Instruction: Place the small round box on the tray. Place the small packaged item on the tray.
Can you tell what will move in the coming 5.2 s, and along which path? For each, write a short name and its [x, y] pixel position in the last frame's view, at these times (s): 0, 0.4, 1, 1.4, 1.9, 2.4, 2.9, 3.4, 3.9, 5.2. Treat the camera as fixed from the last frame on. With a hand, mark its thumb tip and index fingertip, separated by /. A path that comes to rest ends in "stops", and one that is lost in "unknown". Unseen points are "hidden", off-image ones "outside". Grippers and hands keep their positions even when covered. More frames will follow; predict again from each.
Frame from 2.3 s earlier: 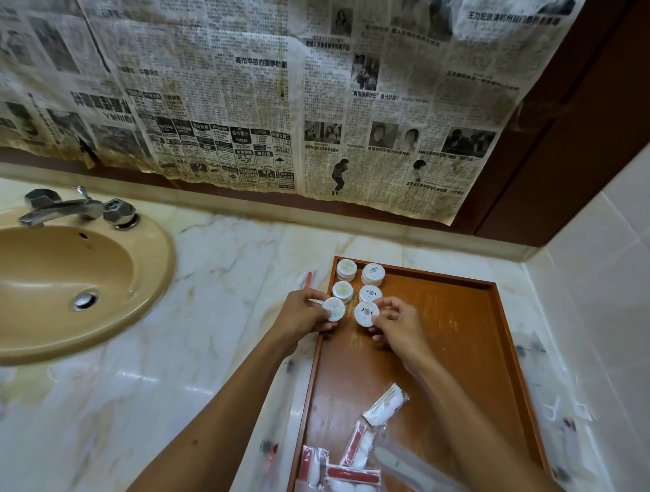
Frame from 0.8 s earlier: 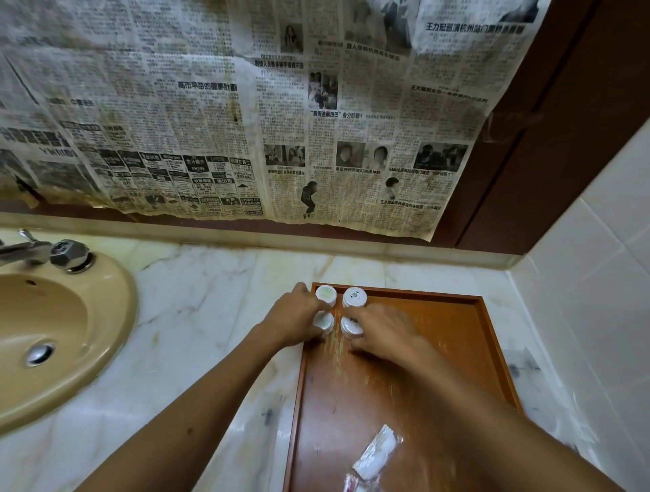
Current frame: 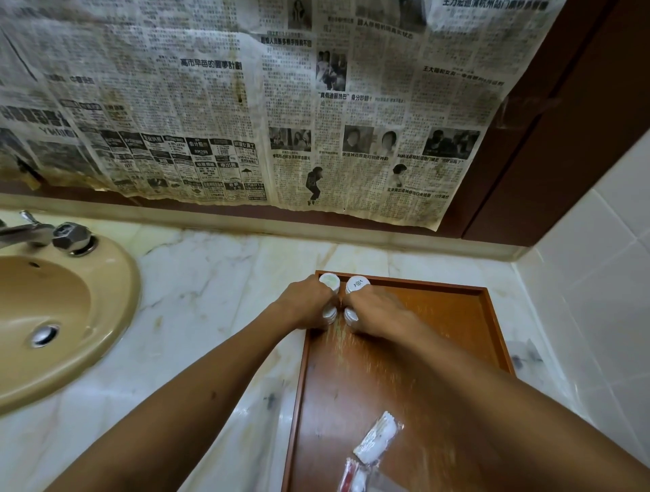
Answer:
small red and white cotton packet: outside outside outside outside outside outside outside outside outside [357, 485]
small red and white cotton packet: [377, 438] [377, 438] [377, 438] [377, 438] [377, 438] [377, 438] [370, 451] [374, 468] stops
left hand: [330, 311]/[331, 301] [331, 312]/[332, 298] [330, 312]/[330, 299] [329, 323]/[332, 296] [334, 321]/[333, 298] [326, 338]/[336, 296] [331, 456]/[330, 448] outside outside [336, 475]/[339, 457]
right hand: [350, 312]/[347, 307] [352, 316]/[354, 315] [352, 316]/[352, 313] [353, 322]/[351, 318] [351, 322]/[346, 312] [360, 340]/[346, 292] [377, 444]/[371, 406] outside/[385, 452] [430, 490]/[419, 486] [378, 473]/[369, 461]

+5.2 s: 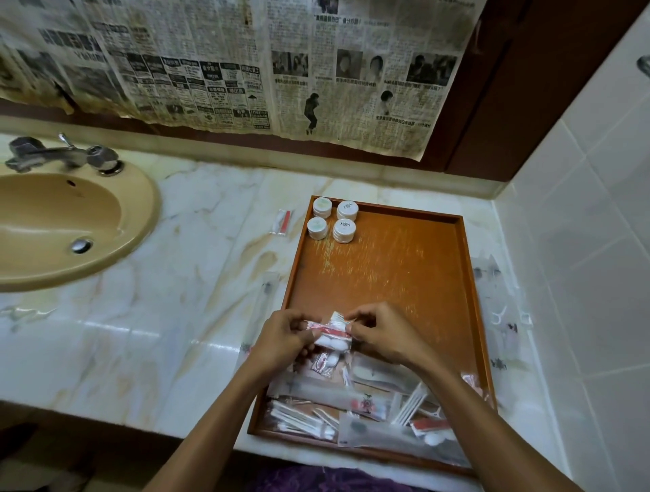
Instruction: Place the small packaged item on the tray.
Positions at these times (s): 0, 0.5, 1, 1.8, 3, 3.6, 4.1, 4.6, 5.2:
small red and white cotton packet: [330, 336] [328, 338] [318, 329] [301, 335] [318, 267] [309, 256] stops
left hand: [315, 332]/[318, 321] [313, 341]/[316, 327] [308, 338]/[310, 335] [291, 339]/[292, 341] [291, 263]/[295, 258] [283, 273]/[289, 271] [283, 271]/[285, 276] [283, 272]/[285, 276] [281, 221]/[272, 228]
right hand: [347, 329]/[341, 322] [343, 336]/[341, 329] [332, 320]/[339, 307] [302, 342]/[306, 339] [320, 269]/[322, 261] [310, 262]/[309, 246] [309, 261]/[310, 245] [312, 259]/[313, 239] [327, 270]/[323, 254]

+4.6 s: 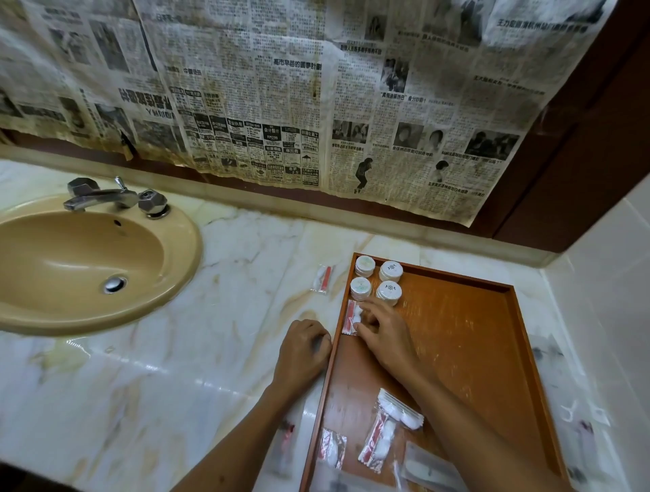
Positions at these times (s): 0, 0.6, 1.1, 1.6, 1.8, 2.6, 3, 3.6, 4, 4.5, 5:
small red and white cotton packet: [322, 278] [324, 278] [320, 284] [315, 353] [320, 364] [335, 377] [342, 408] [348, 398] [373, 389] [363, 370] [350, 354]
small red and white cotton packet: [379, 442] [379, 442] [379, 442] [378, 456] [380, 448] [384, 386] [383, 407] [410, 404] [405, 374] [398, 361] [375, 327]
left hand: [326, 337]/[328, 341] [325, 280]/[314, 285] [312, 294]/[311, 296] [314, 373]/[319, 378] [317, 380]/[316, 394] [334, 390]/[330, 376] [337, 406]/[345, 377] [335, 394]/[341, 379] [360, 378]/[352, 379] [357, 392]/[351, 389] [346, 352]/[340, 356]
right hand: [357, 323]/[357, 302] [373, 338]/[368, 319] [379, 354]/[371, 338] [384, 443]/[369, 424] [384, 452]/[390, 448] [396, 382]/[387, 386] [396, 397]/[387, 389] [413, 402]/[417, 364] [418, 360]/[422, 337] [397, 365]/[394, 348] [370, 335]/[371, 315]

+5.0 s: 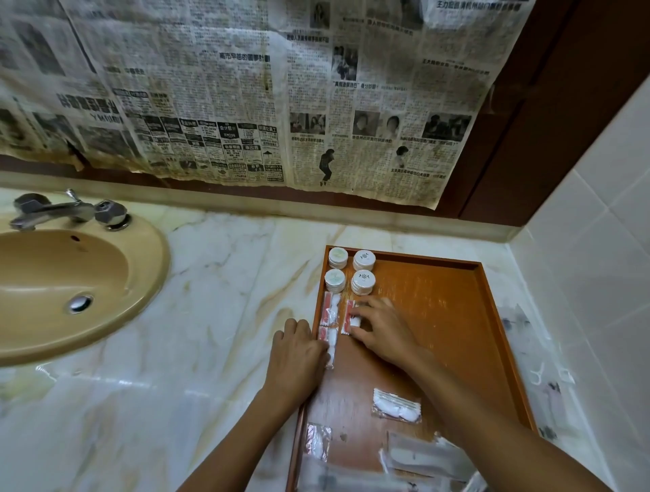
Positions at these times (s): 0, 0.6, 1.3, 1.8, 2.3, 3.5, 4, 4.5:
small red and white cotton packet: [318, 441] [318, 441] [318, 441] [318, 441] [320, 449] [443, 441] [460, 462] [449, 458]
toothbrush in long frosted sleeve: [361, 481] [361, 481] [361, 481] [361, 481] [375, 455] [484, 422] stops
left hand: [324, 345]/[319, 349] [322, 343]/[322, 344] [262, 366]/[263, 356] [297, 434]/[291, 416] [311, 448]/[315, 416] [447, 441]/[461, 439] [460, 447]/[480, 456] [452, 442]/[463, 447]
right hand: [347, 325]/[347, 305] [351, 319]/[346, 301] [353, 358]/[351, 335] [352, 398]/[346, 372] [368, 430]/[370, 440] outside outside/[497, 490] outside/[556, 486]

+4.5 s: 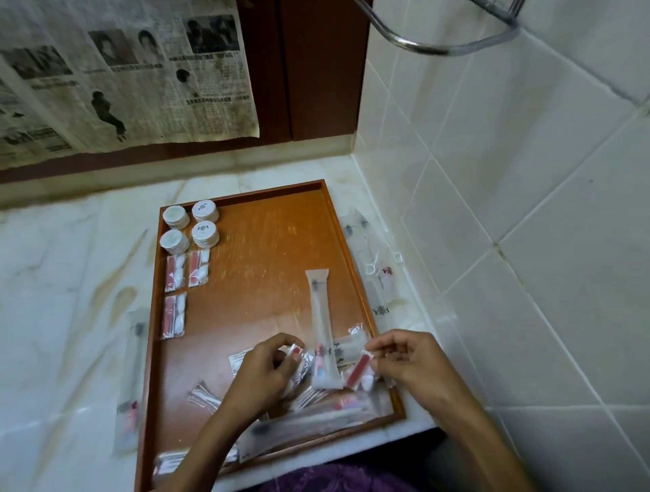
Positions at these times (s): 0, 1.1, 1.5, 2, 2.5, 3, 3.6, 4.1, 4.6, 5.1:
small red and white cotton packet: [298, 365] [193, 342] [166, 357] [166, 356] [162, 361] [159, 364] [154, 372] stops
small red and white cotton packet: [362, 371] [247, 321] [213, 310] [205, 311] [196, 312] stops
small red and white cotton packet: [241, 361] [241, 361] [241, 361] [241, 361] [241, 361] [241, 361] [256, 355] [230, 351] [224, 360] [228, 354]
left hand: [297, 351]/[304, 352] [199, 342]/[203, 343] [165, 358]/[163, 355] [171, 361]/[173, 354] [170, 366]/[170, 366] [166, 365]/[168, 365] [244, 358]/[244, 342] [190, 364]/[190, 356] [151, 380]/[151, 358] [150, 378]/[149, 358]
right hand: [372, 367]/[364, 353] [247, 305]/[248, 301] [211, 290]/[212, 285] [206, 318]/[208, 294] [197, 316]/[199, 290] [197, 316]/[196, 291] [267, 343]/[260, 331] [280, 317]/[267, 318] [226, 353]/[221, 352] [242, 348]/[216, 351]

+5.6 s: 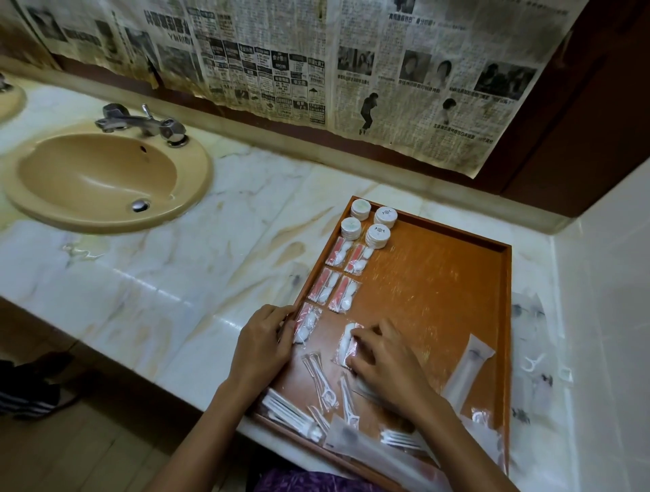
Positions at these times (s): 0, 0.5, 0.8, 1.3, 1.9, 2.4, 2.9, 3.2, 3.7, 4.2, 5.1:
small red and white cotton packet: [348, 345] [354, 343] [361, 330] [354, 348] [329, 334] stops
packet of cotton swabs: [291, 416] [291, 416] [291, 416] [291, 416] [291, 416] [291, 416] [291, 416] [291, 416] [305, 427] [305, 405] hidden
wrapped dental floss pick: [320, 381] [320, 381] [320, 381] [320, 381] [320, 381] [320, 381] [320, 381] [320, 381] [307, 389] [353, 378] [419, 362]
left hand: [290, 323]/[296, 308] [290, 323]/[295, 310] [290, 323]/[294, 310] [291, 323]/[295, 309] [290, 323]/[295, 310] [291, 324]/[295, 310] [285, 325]/[291, 318] [293, 360]/[305, 357] [294, 435]/[296, 408] [308, 417]/[301, 414] [307, 255]/[302, 245]
right hand: [347, 355]/[348, 327] [362, 349]/[340, 320] [359, 334]/[360, 331] [359, 346]/[345, 344] [334, 339]/[325, 344] [332, 339]/[323, 341] [346, 339]/[335, 335] [317, 382]/[337, 387] [326, 400]/[327, 399] [360, 394]/[368, 396] [424, 373]/[417, 357]

